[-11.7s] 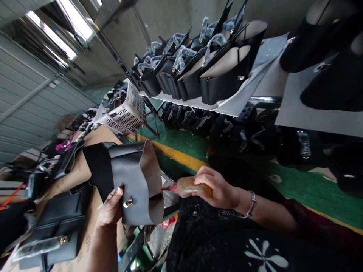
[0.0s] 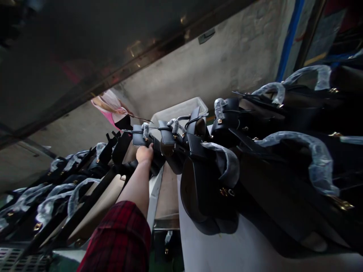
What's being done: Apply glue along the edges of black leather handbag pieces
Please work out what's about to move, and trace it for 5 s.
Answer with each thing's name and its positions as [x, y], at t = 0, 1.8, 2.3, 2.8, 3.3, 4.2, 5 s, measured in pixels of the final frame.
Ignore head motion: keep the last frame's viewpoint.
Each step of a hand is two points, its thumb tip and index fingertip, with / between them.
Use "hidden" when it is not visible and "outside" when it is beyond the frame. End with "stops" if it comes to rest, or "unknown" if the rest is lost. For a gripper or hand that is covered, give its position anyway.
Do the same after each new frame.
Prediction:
black leather handbag piece: [145, 141] hidden [152, 162] stops

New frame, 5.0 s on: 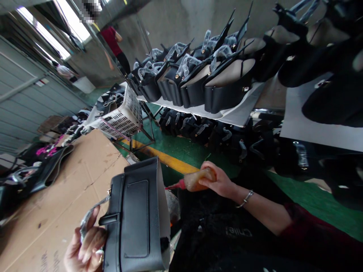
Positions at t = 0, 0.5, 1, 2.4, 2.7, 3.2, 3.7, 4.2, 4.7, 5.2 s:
glue squeeze bottle with red nozzle: [196, 181] [195, 179] [195, 177] [200, 202] [201, 206] [202, 208] [204, 213] [207, 224] [209, 214] [207, 211]
black leather handbag piece: [135, 218] [135, 213] [136, 208] [136, 215] [137, 216] [138, 215] [138, 214] stops
right hand: [200, 180]/[202, 173] [204, 152]/[199, 137] [199, 176]/[202, 167] [204, 203]/[204, 192] [205, 208]/[205, 197] [206, 209]/[207, 197] [209, 212]/[210, 200] [211, 226]/[211, 211] [213, 215]/[215, 206] [212, 213]/[213, 202]

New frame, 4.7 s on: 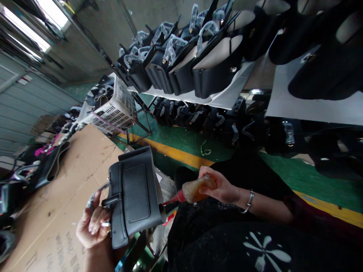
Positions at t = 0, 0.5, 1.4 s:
left hand: [91, 219]/[97, 193] [91, 218]/[99, 194] [88, 208]/[98, 193]

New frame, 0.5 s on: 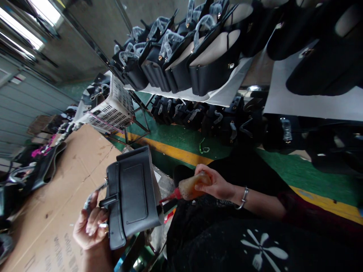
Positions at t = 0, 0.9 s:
left hand: [88, 219]/[96, 195] [85, 209]/[95, 194]

